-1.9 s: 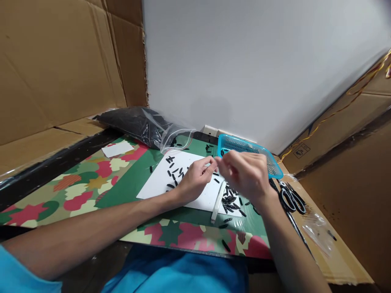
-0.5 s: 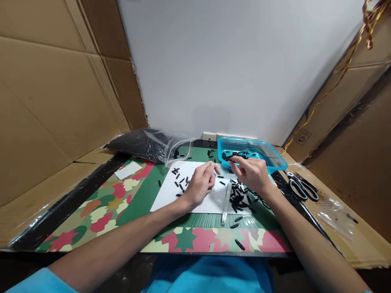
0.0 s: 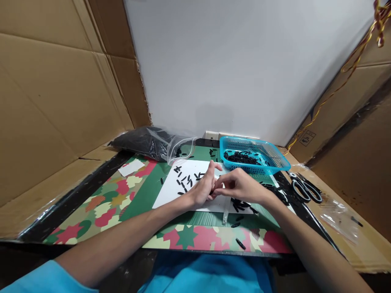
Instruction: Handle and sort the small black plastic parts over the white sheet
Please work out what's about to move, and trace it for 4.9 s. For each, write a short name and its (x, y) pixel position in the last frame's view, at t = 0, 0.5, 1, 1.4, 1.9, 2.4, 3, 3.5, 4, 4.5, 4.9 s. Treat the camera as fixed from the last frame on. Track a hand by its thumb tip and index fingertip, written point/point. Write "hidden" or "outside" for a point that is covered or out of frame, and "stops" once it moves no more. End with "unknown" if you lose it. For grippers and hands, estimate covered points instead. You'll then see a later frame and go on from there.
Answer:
small black plastic part: (228, 165) (227, 171) (225, 177) (224, 173) (223, 169) (224, 168) (223, 168) (224, 167) stops
left hand: (215, 163)/(223, 174) (225, 168)/(224, 181) (226, 171)/(223, 183) (226, 167)/(223, 179) (224, 164)/(222, 175) (225, 165)/(220, 175) (223, 163)/(217, 174) (223, 164)/(219, 176) (223, 165)/(220, 176) (227, 169)/(223, 170) (227, 171)/(226, 171)
right hand: (214, 192)/(216, 195) (216, 195)/(220, 200) (226, 180)/(228, 183) (226, 175)/(224, 177) (227, 171)/(226, 174) (229, 169)/(226, 172) (227, 172)/(226, 173) (229, 170)/(227, 172) stops

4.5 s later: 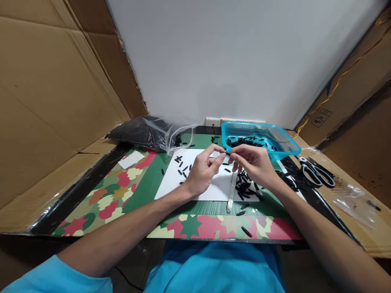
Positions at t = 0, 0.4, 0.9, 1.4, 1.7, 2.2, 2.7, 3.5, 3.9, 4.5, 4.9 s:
small black plastic part: (228, 154) (227, 154) (227, 157) (231, 158) (229, 161) (229, 156) (231, 154) (227, 156) (227, 157) (226, 163) (226, 161)
left hand: (228, 155)/(224, 157) (228, 157)/(227, 158) (227, 161)/(228, 162) (223, 166)/(230, 163) (221, 166)/(232, 164) (222, 163)/(229, 157) (221, 163)/(232, 156) (222, 163)/(230, 157) (222, 164)/(228, 160) (221, 169)/(226, 168) (224, 164)/(217, 177)

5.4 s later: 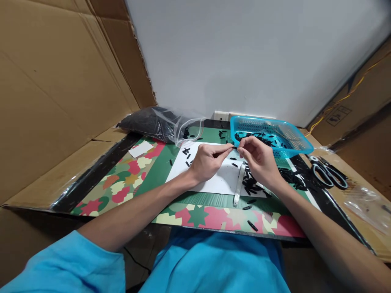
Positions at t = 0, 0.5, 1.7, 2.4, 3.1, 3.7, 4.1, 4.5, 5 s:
small black plastic part: (235, 147) (237, 147) (237, 151) (237, 152) (238, 159) (240, 159) (233, 149) (240, 151) (239, 151)
left hand: (233, 151)/(236, 152) (232, 153)/(240, 148) (234, 156)/(235, 163) (234, 157)/(235, 162) (236, 160)/(235, 172) (240, 161)/(243, 168) (234, 151)/(231, 163) (237, 154)/(242, 154) (237, 155)/(241, 156)
right hand: (238, 147)/(241, 151) (239, 149)/(239, 150) (241, 150)/(241, 155) (239, 151)/(239, 155) (240, 154)/(242, 160) (240, 153)/(243, 158) (245, 153)/(245, 157) (244, 151)/(245, 152) (242, 151)/(242, 153)

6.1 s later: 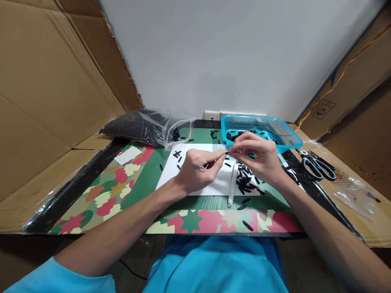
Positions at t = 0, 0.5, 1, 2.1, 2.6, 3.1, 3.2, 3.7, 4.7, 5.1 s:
small black plastic part: (227, 151) (227, 151) (227, 152) hidden hidden (230, 161) (228, 157) (226, 151) stops
left hand: (225, 157)/(227, 164) (223, 157)/(229, 158) (222, 159)/(230, 155) (227, 173)/(218, 181) (228, 173)/(223, 178) (227, 166)/(229, 167) (225, 161)/(228, 161) (224, 156)/(227, 155) (224, 157)/(229, 155) (224, 158)/(229, 159)
right hand: (231, 153)/(229, 153) (230, 153)/(228, 153) (229, 155)/(227, 153) (221, 172)/(219, 171) (226, 162)/(224, 167) (239, 150)/(240, 159) (240, 148)/(245, 159) (230, 154)/(229, 155) stops

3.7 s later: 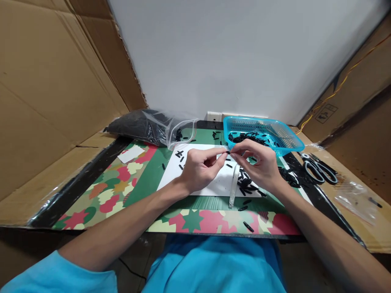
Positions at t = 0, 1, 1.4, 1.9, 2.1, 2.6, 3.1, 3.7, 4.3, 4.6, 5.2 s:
left hand: (226, 157)/(230, 155) (227, 157)/(232, 156) (227, 158)/(232, 159) (228, 160)/(229, 166) (227, 158)/(231, 159) (227, 158)/(232, 157) (224, 160)/(229, 159) (225, 161)/(228, 165) (225, 157)/(226, 163) (225, 158)/(231, 156) (222, 160)/(232, 154)

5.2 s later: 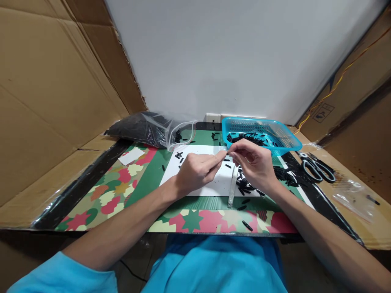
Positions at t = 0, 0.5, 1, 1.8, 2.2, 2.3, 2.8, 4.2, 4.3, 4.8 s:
small black plastic part: (227, 152) (230, 160) (230, 162) (225, 158) (229, 156) (228, 154) (231, 156) hidden hidden hidden
left hand: (220, 160)/(229, 155) (228, 163)/(227, 170) (229, 163)/(225, 173) (220, 161)/(218, 171) (225, 160)/(230, 162) (226, 155)/(228, 161) (230, 155)/(234, 162) (212, 138)/(224, 144) (211, 138)/(223, 144) (216, 146)/(221, 150)
right hand: (231, 152)/(230, 156) (233, 156)/(233, 161) (233, 158)/(234, 162) (236, 159)/(228, 163) (235, 150)/(231, 154) (235, 148)/(233, 151) (234, 153)/(235, 158) (248, 138)/(247, 128) (244, 142)/(241, 133) (232, 164)/(229, 167)

